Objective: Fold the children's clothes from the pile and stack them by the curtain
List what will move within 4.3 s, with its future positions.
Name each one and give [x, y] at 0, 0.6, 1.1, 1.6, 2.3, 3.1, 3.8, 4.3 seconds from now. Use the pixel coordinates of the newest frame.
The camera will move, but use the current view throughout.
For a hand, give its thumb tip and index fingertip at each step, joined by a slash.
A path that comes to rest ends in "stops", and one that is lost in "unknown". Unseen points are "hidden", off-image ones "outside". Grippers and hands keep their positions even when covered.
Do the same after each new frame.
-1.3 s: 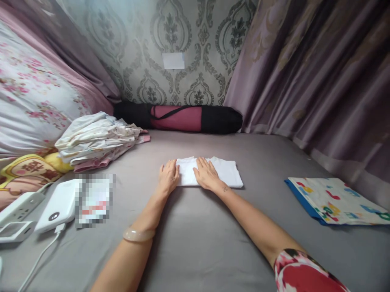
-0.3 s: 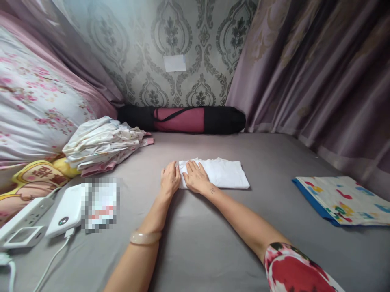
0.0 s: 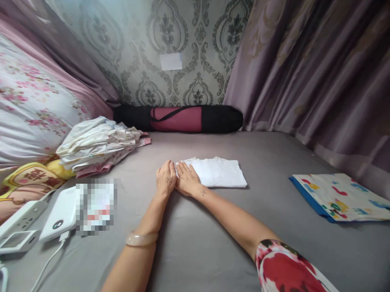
plain white child's garment: [207, 173] [207, 173] [207, 173] [210, 173] [212, 163] [211, 173] [211, 177] [211, 173]
left hand: [172, 164]/[173, 161] [187, 163]/[185, 158] [191, 164]/[190, 162] [191, 164]/[190, 162] [189, 152]/[190, 151] [183, 177]/[190, 174] [178, 191]/[190, 184] [207, 170]/[207, 162]
right hand: [175, 175]/[177, 165] [218, 166]/[218, 159] [224, 164]/[223, 162] [224, 164]/[223, 161] [234, 156]/[232, 156] [237, 176]/[229, 176] [244, 193]/[231, 187] [211, 171]/[206, 163]

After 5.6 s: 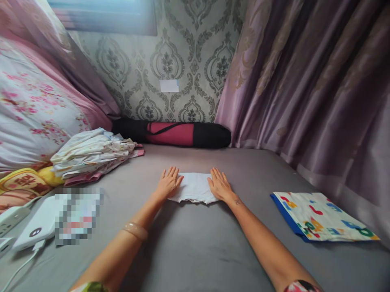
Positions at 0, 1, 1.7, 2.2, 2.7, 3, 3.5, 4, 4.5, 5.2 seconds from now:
left hand: [181, 179]/[178, 171] [194, 183]/[192, 175] [181, 181]/[183, 176] [167, 186]/[168, 180] [161, 183]/[162, 178] [159, 183]/[161, 178] [158, 182]/[160, 177] [164, 182]/[169, 173] [172, 185]/[177, 176] [172, 185]/[176, 177]
right hand: [209, 180]/[212, 172] [200, 183]/[201, 174] [195, 182]/[195, 174] [186, 181]/[188, 173] [178, 182]/[182, 173] [174, 182]/[178, 173] [167, 182]/[172, 173] [169, 181]/[173, 173] [183, 181]/[186, 172] [199, 182]/[202, 174]

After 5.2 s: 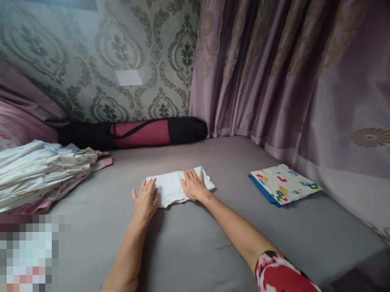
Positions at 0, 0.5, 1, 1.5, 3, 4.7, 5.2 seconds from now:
plain white child's garment: [176, 187] [176, 187] [176, 189] [178, 190] [301, 180] [266, 184] [266, 184]
left hand: [154, 190]/[156, 180] [156, 192]/[158, 186] [151, 192]/[144, 186] [153, 189]/[149, 192] [275, 178]/[267, 170] [147, 187]/[145, 183] [146, 187]/[143, 182]
right hand: [182, 179]/[184, 170] [193, 177]/[196, 168] [201, 175]/[201, 168] [198, 175]/[200, 176] [316, 172]/[301, 164] unknown

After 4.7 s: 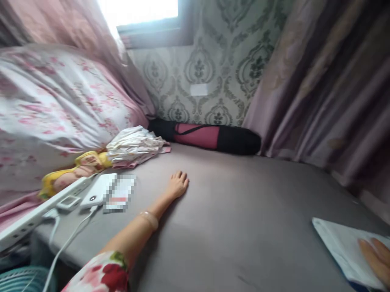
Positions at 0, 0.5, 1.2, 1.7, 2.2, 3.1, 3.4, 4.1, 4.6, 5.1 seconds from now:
printed long-sleeved baby shirt: hidden hidden hidden [126, 137] [128, 137] [178, 159] [204, 173] [218, 187] [215, 190] [219, 188]
left hand: [187, 179]/[187, 175] [187, 179]/[185, 174] [184, 179]/[184, 177] [130, 146]/[132, 144] [136, 137]/[136, 137] [202, 156]/[203, 151] [211, 160]/[213, 154] [191, 155]/[191, 153] [206, 167]/[207, 167] [205, 169]/[204, 164]

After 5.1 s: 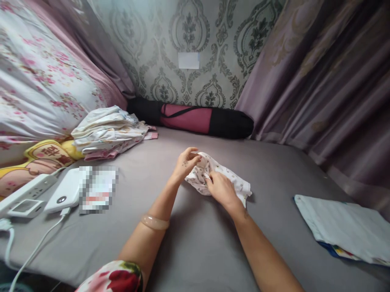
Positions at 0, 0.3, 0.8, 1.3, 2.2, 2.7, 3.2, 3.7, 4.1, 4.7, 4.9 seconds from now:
printed long-sleeved baby shirt: [216, 176] [212, 177] [218, 172] [220, 170] [208, 197] [209, 193] [208, 191] [207, 191] [209, 183] [220, 147] [219, 144]
left hand: [201, 157]/[199, 152] [202, 167]/[191, 174] [201, 166]/[198, 166] [177, 140]/[177, 140] [193, 175]/[190, 175] [194, 161]/[191, 164] [192, 156]/[190, 160] [193, 165]/[189, 167] [195, 153]/[192, 155] [200, 107]/[195, 109] [199, 108]/[194, 108]
right hand: [208, 179]/[209, 181] [217, 171]/[214, 174] [239, 162]/[238, 160] [274, 164]/[271, 159] [229, 182]/[230, 185] [231, 184]/[232, 182] [235, 175]/[232, 176] [235, 175]/[231, 176] [239, 168]/[235, 169] [277, 127]/[268, 126] [268, 118]/[263, 119]

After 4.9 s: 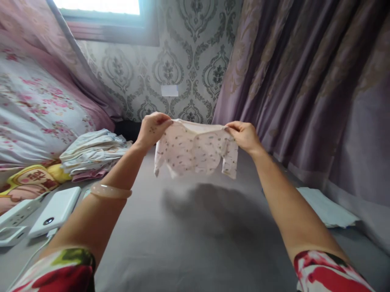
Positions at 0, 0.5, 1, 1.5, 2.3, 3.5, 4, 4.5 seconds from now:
printed long-sleeved baby shirt: [194, 149] [196, 149] [197, 149] [198, 159] [192, 209] [189, 183] stops
left hand: [176, 125]/[173, 125] [180, 130]/[176, 130] [180, 130]/[177, 132] [172, 132]/[175, 133] [174, 158]/[172, 160] [178, 160]/[177, 160] [183, 168]/[181, 162] [184, 168]/[181, 163]
right hand: [222, 129]/[222, 130] [222, 133]/[219, 136] [223, 132]/[221, 133] [227, 131]/[223, 134] [224, 161]/[222, 165] [207, 162]/[207, 163] [193, 168]/[198, 163] [230, 167]/[228, 169]

